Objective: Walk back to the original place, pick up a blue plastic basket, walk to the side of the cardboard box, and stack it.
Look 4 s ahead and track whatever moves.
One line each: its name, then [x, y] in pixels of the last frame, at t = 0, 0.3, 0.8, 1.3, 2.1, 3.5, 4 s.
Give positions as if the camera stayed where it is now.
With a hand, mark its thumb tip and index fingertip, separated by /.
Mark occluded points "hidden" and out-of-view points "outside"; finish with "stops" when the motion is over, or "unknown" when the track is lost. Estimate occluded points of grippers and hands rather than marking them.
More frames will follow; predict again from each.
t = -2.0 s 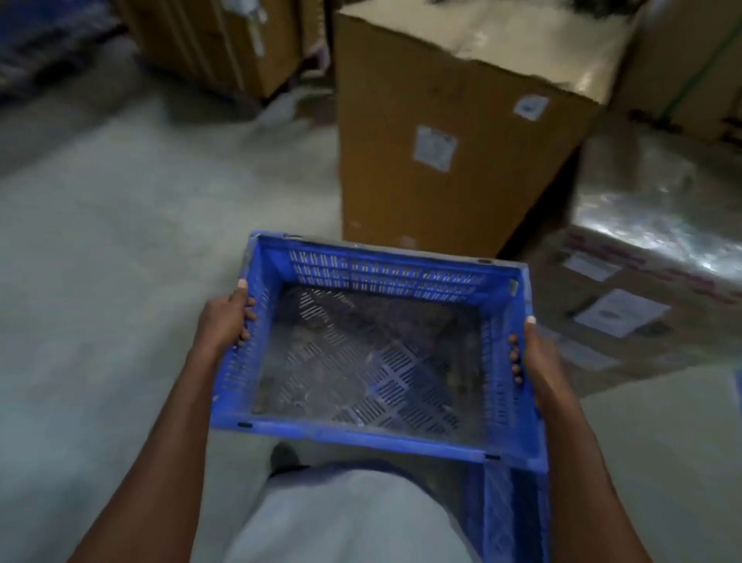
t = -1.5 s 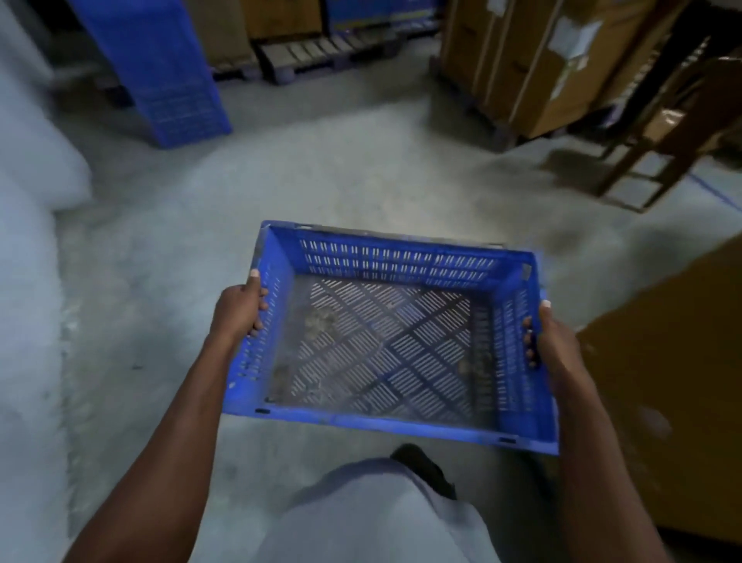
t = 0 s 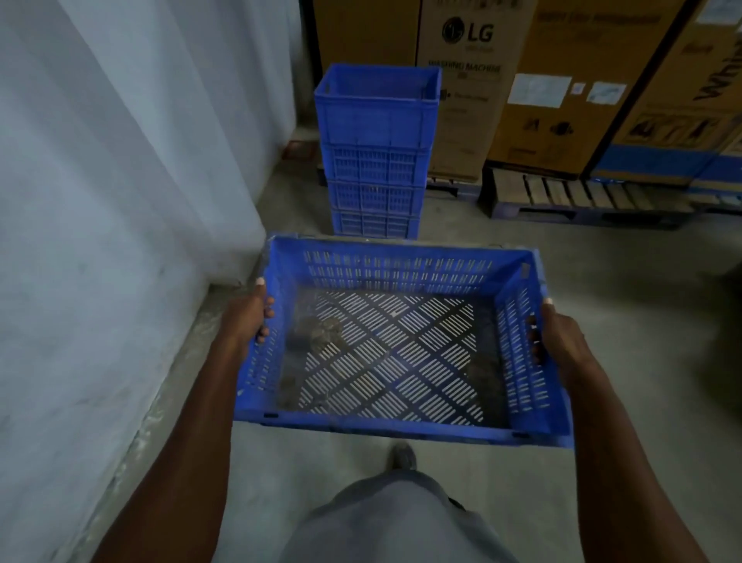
dusty blue plastic basket: [399, 346] [384, 227] [363, 99] [377, 49] [381, 40] [384, 47] [380, 20]
left hand: [262, 277]/[276, 300] [267, 179]/[281, 202] [279, 53]/[287, 74] [304, 11]/[309, 31] [322, 9]/[325, 25] [326, 17]/[323, 36] [377, 9]/outside
right hand: [547, 293]/[525, 323] [501, 172]/[487, 202] [459, 63]/[448, 88] [453, 11]/[446, 32] [445, 13]/[440, 28] [446, 22]/[442, 33] [441, 15]/[457, 10]

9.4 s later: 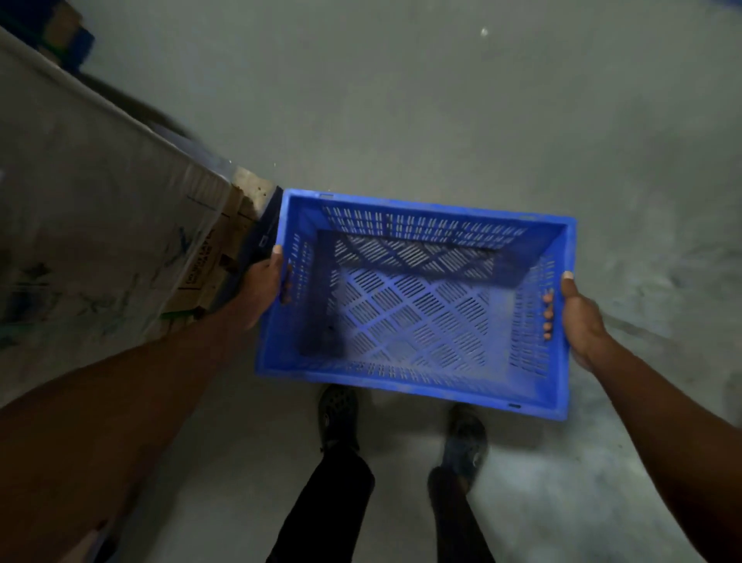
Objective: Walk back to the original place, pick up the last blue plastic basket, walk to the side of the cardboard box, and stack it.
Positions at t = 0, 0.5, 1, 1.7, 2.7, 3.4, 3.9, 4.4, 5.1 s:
blue plastic basket: [417, 304] [455, 348] hidden hidden hidden hidden hidden hidden hidden

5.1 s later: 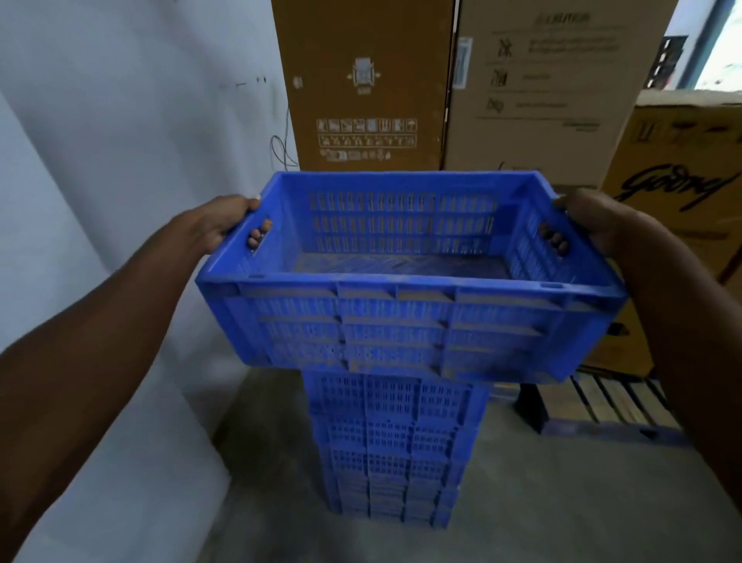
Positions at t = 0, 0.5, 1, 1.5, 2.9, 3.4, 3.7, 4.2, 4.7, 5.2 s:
blue plastic basket: [408, 276] [408, 240] [404, 249] stops
left hand: [260, 199]/[270, 224] [297, 185]/[306, 199] [303, 196]/[310, 212] [305, 213]/[292, 206] [292, 219]/[290, 215] [293, 219]/[293, 209] [289, 220]/[287, 206] [295, 219]/[292, 211] [294, 221]/[290, 219] [290, 220]/[287, 218]
right hand: [553, 203]/[537, 226] [516, 183]/[507, 202] [507, 201]/[497, 218] [503, 227]/[516, 207] [516, 235]/[510, 212] [516, 237]/[514, 214] [515, 234]/[512, 212] [523, 226]/[515, 211] stops

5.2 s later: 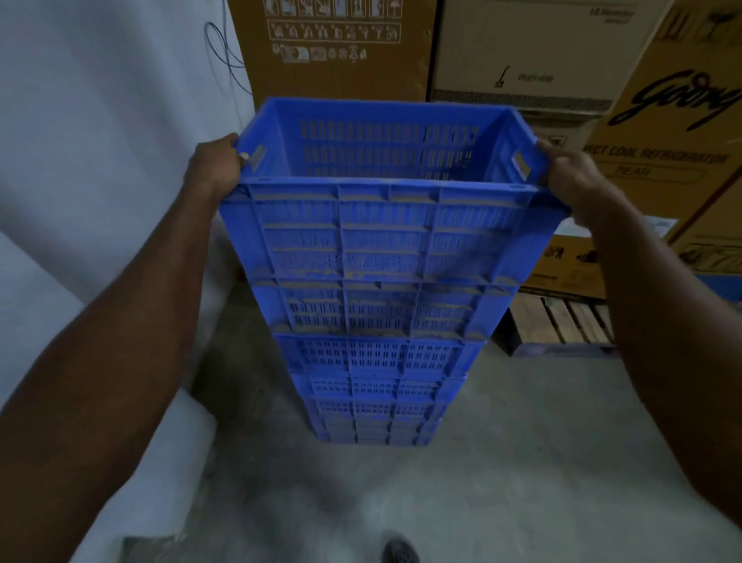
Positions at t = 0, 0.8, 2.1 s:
left hand: [240, 157]/[235, 153] [238, 147]/[228, 130] [244, 113]/[226, 121]
right hand: [546, 159]/[535, 143] [517, 167]/[535, 139] [534, 120]/[550, 122]

